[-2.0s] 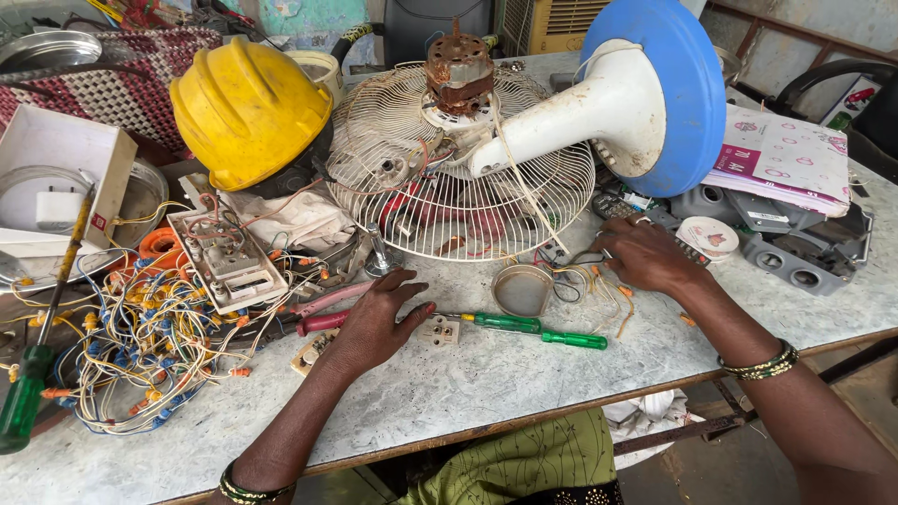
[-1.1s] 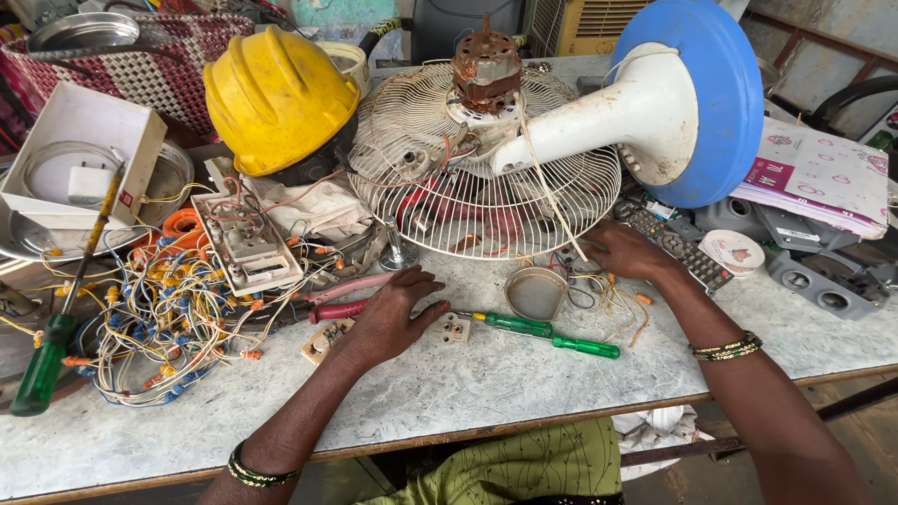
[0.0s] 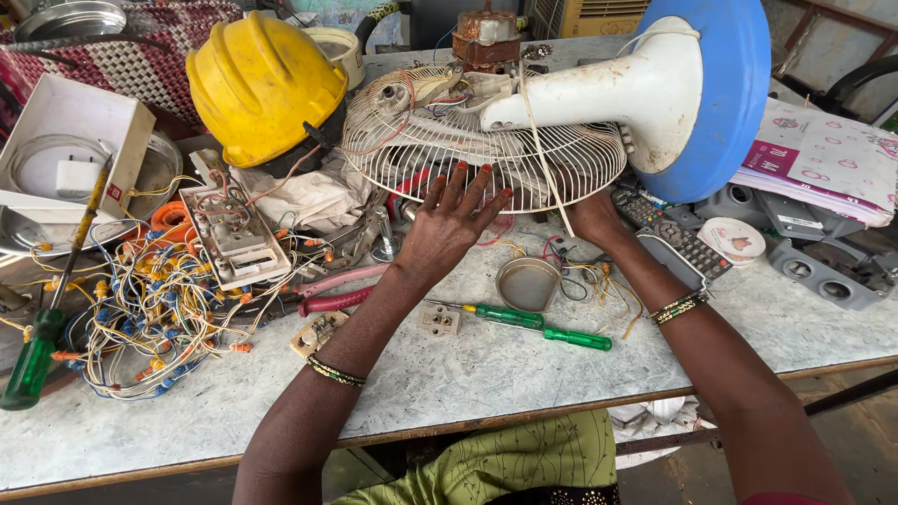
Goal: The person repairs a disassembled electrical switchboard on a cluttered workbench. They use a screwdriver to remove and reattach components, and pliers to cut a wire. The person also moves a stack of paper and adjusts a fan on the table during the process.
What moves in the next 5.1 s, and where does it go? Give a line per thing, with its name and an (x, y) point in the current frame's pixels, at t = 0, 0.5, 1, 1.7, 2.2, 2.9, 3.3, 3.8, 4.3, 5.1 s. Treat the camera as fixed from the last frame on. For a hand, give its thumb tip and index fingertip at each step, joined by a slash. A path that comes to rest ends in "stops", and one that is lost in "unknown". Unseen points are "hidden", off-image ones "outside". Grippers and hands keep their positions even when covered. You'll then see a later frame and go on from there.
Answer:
white table fan with blue base: (533, 105) (532, 101) (535, 105) (532, 103) (532, 103) (529, 106) (531, 110) (522, 120) stops
small printed cardboard box: hidden hidden hidden (601, 231) (596, 252) (788, 112) (779, 139) (782, 157) stops
green tester screwdriver with yellow collar: (498, 314) (498, 314) (498, 314) (498, 314) (498, 314) (498, 314) (498, 314) (498, 314) (518, 278) (480, 281)
round metal lid: (528, 285) (528, 285) (528, 285) (528, 285) (528, 285) (528, 285) (528, 285) (528, 285) (542, 274) (567, 255)
left hand: (468, 223)/(506, 191) (472, 223)/(508, 190) (470, 224)/(509, 192) (473, 225)/(506, 190) (467, 222)/(509, 190) (467, 231)/(508, 195) (472, 229)/(505, 193) (379, 194)/(383, 153) (368, 235)/(367, 196) (298, 204)/(297, 179)
right hand: (556, 201)/(552, 179) (546, 207)/(541, 180) (560, 215)/(555, 197) (620, 241)/(598, 217) (619, 258)/(588, 239) (765, 152)/(783, 110) (800, 147)/(823, 110) (579, 238)/(566, 223) (525, 285)/(530, 280) (484, 294)/(476, 265)

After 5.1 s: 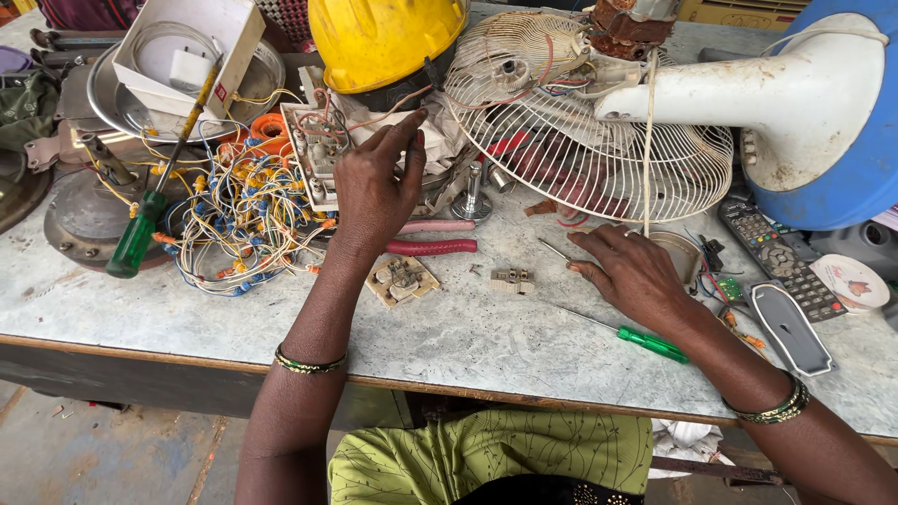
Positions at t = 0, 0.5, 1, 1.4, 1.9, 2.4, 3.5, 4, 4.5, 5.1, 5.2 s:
beige square socket plate: (401, 279) (401, 279) (401, 279) (401, 279) (401, 279) (422, 302) (458, 202) (456, 209) (452, 213) stops
small green screwdriver: (634, 337) (634, 337) hidden hidden hidden hidden (635, 340) (574, 233) (557, 259) (565, 262) (565, 262)
green tester screwdriver with yellow collar: (572, 262) hidden hidden hidden (602, 281) stops
red-handled pliers: (398, 237) (398, 237) (398, 237) (387, 243) (396, 261) (417, 251) stops
left hand: (422, 141)/(427, 115) (363, 116)/(357, 82) (261, 98)/(231, 55) (260, 98)/(224, 57) (298, 104)/(272, 64) (339, 111)/(326, 77) (462, 167)/(479, 177) (459, 154)/(489, 185) (442, 152)/(493, 174) (448, 156)/(498, 179) (448, 156)/(498, 179)
right hand: (572, 277)/(570, 245) (521, 299)/(505, 272) (448, 266)/(424, 241) (444, 268)/(436, 247) (434, 296)/(439, 266) (430, 310)/(424, 292) (625, 347)/(635, 333) (565, 238)/(555, 223) (553, 260)/(539, 247) stops

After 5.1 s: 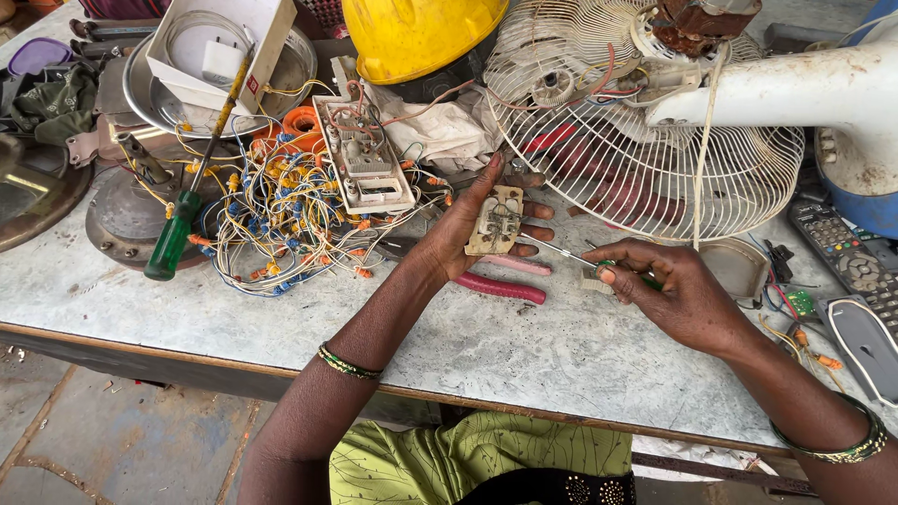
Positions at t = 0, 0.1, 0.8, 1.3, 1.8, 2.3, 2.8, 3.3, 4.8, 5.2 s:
beige square socket plate: (495, 220) (495, 221) (502, 215) (510, 213) (514, 212) (519, 214) (523, 198) (517, 223) (558, 252) (547, 245)
small green screwdriver: (612, 269) (612, 270) (608, 269) (610, 278) (606, 288) (606, 275) (611, 281) (599, 270) (607, 269) (610, 266)
left hand: (488, 158)/(542, 181) (489, 158)/(542, 181) (522, 175)/(540, 181) (540, 194)/(545, 173) (539, 194)/(542, 177) (555, 207)/(543, 175) (525, 194)/(536, 163) (520, 183)/(539, 184) (560, 207)/(580, 204) (551, 197)/(559, 195)
right hand: (601, 281)/(587, 261) (602, 281)/(587, 261) (595, 279)/(583, 263) (593, 283)/(599, 286) (584, 290)/(606, 279) (584, 284)/(586, 268) (588, 282)/(584, 261) (605, 273)/(596, 257) (571, 271)/(574, 269) (576, 266)/(587, 243)

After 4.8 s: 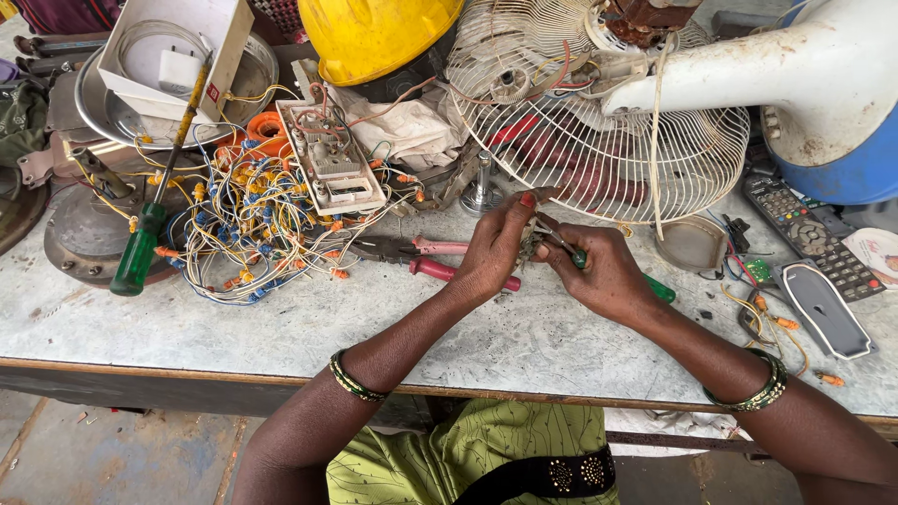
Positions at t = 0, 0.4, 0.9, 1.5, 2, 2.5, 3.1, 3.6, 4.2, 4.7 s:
beige square socket plate: (526, 241) (516, 235) (490, 223) (490, 224) (488, 224) (490, 226) (490, 223) (492, 225) (503, 225) (485, 223)
small green screwdriver: (575, 255) (577, 253) (600, 255) (592, 257) (599, 262) (596, 262) (603, 257) (598, 259) (597, 259) (580, 253)
left hand: (526, 198)/(546, 195) (517, 189)/(526, 187) (476, 169)/(521, 185) (476, 169)/(526, 183) (473, 168)/(531, 178) (487, 173)/(535, 178) (477, 169)/(532, 175) (484, 173)/(533, 178) (513, 195)/(530, 179) (483, 178)/(519, 177)
right hand: (541, 260)/(545, 258) (545, 255)/(555, 232) (592, 262)/(579, 242) (591, 250)/(569, 242) (599, 259)/(575, 250) (596, 262)/(572, 253) (602, 261)/(584, 248) (597, 264)/(577, 253) (593, 264)/(575, 253) (589, 267)/(564, 244)

